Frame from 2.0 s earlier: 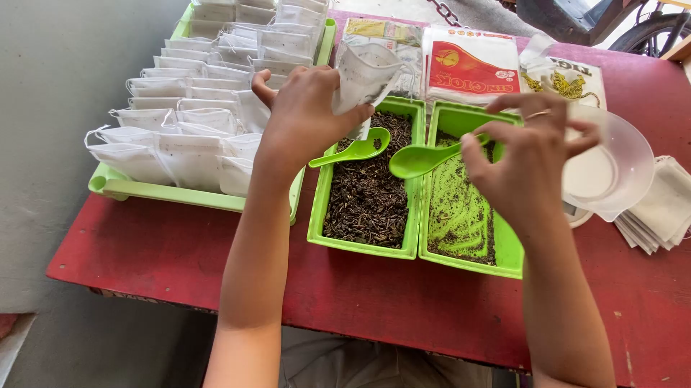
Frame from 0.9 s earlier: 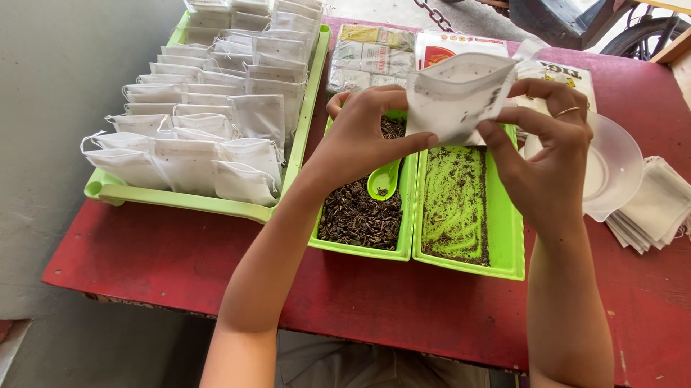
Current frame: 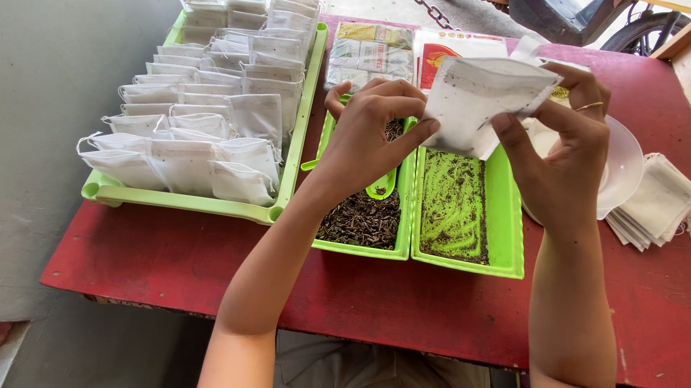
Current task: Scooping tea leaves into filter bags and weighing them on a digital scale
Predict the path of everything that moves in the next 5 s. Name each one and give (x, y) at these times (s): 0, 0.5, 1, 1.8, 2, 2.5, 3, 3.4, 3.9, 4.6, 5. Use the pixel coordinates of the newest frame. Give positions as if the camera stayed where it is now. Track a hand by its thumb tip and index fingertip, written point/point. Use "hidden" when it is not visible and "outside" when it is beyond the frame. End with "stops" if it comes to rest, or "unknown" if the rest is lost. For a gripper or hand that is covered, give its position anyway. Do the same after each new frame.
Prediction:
white drawstring filter bag: (483, 106) (476, 124) (503, 105) (495, 99) (500, 92) (481, 100) (475, 120) (466, 125) (465, 125) (456, 138) (455, 145)
left hand: (441, 125)/(427, 134) (458, 184)/(441, 173) (460, 177)/(450, 159) (458, 156)/(447, 146) (441, 151)/(431, 147) (444, 157)/(443, 148) (443, 161)/(443, 153) (441, 169)/(430, 156) (432, 164)/(423, 159) (442, 167)/(420, 166) (438, 161)/(438, 149)
right hand: (496, 113)/(503, 101) (492, 140)/(515, 136) (478, 155)/(496, 138) (473, 155)/(480, 143) (484, 149)/(492, 139) (462, 154)/(463, 139) (457, 160)/(461, 149) (459, 158)/(455, 137) (462, 159)/(457, 139) (447, 156)/(452, 138) (452, 155)/(456, 151)

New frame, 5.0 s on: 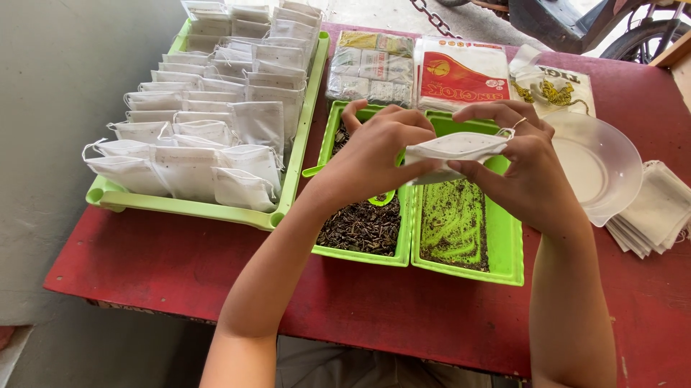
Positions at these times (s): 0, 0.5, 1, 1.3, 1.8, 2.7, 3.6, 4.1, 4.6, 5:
white drawstring filter bag: (456, 153) (445, 149) (424, 162) (422, 178) (426, 173) (418, 167) (369, 140) (362, 136) (360, 138) (362, 142)
green plastic spoon: (382, 198) (382, 198) (382, 198) (382, 198) (382, 198) (382, 198) (382, 198) (368, 176) (369, 161) (374, 183)
left hand: (438, 168)/(439, 156) (447, 170)/(431, 139) (418, 150)/(417, 145) (424, 165)/(425, 161) (429, 161)/(426, 156) (434, 210)/(438, 141) (346, 166)/(335, 151) (338, 161)/(328, 148) (335, 168)/(321, 164) (341, 173)/(325, 160)
right hand: (453, 162)/(456, 158) (448, 150)/(465, 143) (482, 164)/(474, 139) (451, 185)/(437, 153) (434, 165)/(449, 159) (452, 158)/(457, 153) (416, 136)/(418, 127) (404, 163)/(404, 160) (405, 172)/(412, 170) (405, 188)/(414, 196)

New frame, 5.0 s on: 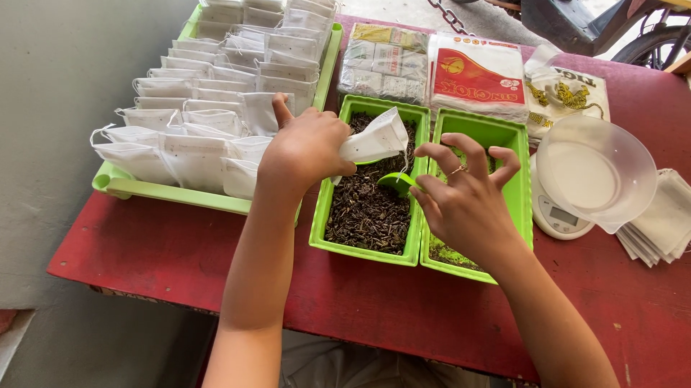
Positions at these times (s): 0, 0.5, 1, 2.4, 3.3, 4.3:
white drawstring filter bag: (376, 139) (378, 140) (370, 143) (363, 129) (368, 135) (391, 161)
green plastic spoon: (402, 184) (411, 188) (444, 169) (438, 152) (433, 171) (451, 140)
left hand: (353, 170)/(337, 156) (351, 171)/(337, 162) (337, 168)/(330, 158) (349, 163)/(326, 160) (350, 168)/(334, 161) (385, 192)/(356, 180)
right hand: (419, 188)/(427, 196) (435, 176)/(441, 189) (493, 152)/(494, 159) (468, 148)/(478, 151) (461, 159)/(467, 168) (498, 154)/(492, 149)

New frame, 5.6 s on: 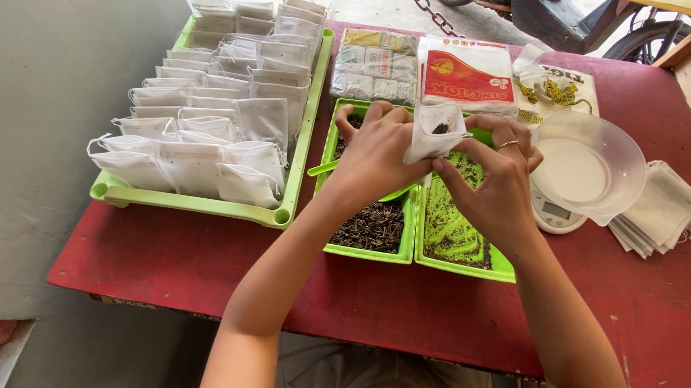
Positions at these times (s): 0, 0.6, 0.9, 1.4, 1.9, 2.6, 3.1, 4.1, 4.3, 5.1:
white drawstring filter bag: (435, 135) (450, 141) (459, 132) (464, 129) (484, 120) (488, 114) (470, 125) (474, 142) (472, 136) (465, 130)
left hand: (440, 164)/(426, 148) (445, 167)/(445, 145) (434, 150)/(437, 137) (450, 176)/(438, 161) (439, 163)/(442, 155) (441, 153)/(444, 156) (444, 169)/(443, 155) (455, 180)/(445, 172) (452, 154)/(447, 164) (441, 136)/(430, 139)
right hand: (435, 161)/(444, 148) (459, 149)/(466, 138) (478, 141)/(487, 135) (490, 142)/(499, 120) (480, 142)/(480, 126) (459, 160)/(469, 147) (454, 172)/(455, 152) (463, 160)/(477, 150) (468, 152)/(472, 135) (478, 143)/(486, 131)

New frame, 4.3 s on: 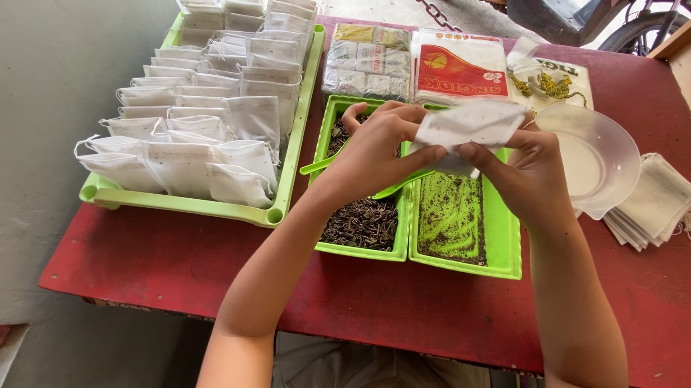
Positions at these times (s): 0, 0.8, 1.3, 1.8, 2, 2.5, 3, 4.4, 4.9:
white drawstring filter bag: (466, 131) (460, 126) (497, 111) (592, 120) (598, 127) (592, 127) (585, 127) (623, 93) (445, 8)
left hand: (447, 150)/(442, 160) (435, 132)/(424, 135) (468, 112)/(462, 115) (554, 102)/(563, 107) (557, 109)/(571, 115) (543, 113)/(575, 101) (547, 98)/(558, 95) (589, 67)/(589, 70) outside
right hand: (463, 148)/(467, 130) (473, 138)/(481, 126) (523, 113)/(536, 105) (617, 130)/(626, 127) (622, 136)/(631, 135) (628, 144)/(626, 141) (647, 146)/(638, 140) (656, 99)/(667, 89) outside

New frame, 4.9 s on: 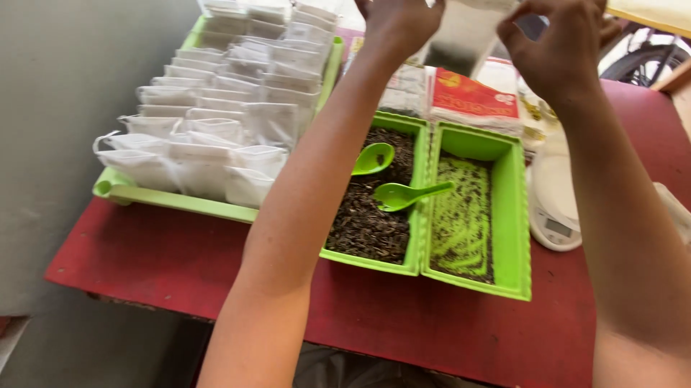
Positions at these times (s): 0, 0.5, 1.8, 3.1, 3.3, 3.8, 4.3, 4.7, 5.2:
white drawstring filter bag: (464, 34) (286, 11) (267, 28) stops
white drawstring filter bag: (664, 232) (664, 232) (664, 232) (664, 232) (673, 243) outside (596, 162) (515, 198) (494, 180)
left hand: outside outside (382, 5)/(376, 7) (633, 224)/(629, 215) (629, 224)/(625, 217) (661, 188)/(671, 184) (523, 131)/(551, 99) (460, 138)/(457, 146) (469, 166)/(440, 146)
right hand: (500, 28)/(505, 23) outside (410, 46)/(410, 44) (658, 230)/(667, 225) (663, 229)/(669, 226) outside (595, 120)/(598, 114) (521, 145)/(519, 140) (479, 159)/(497, 156)

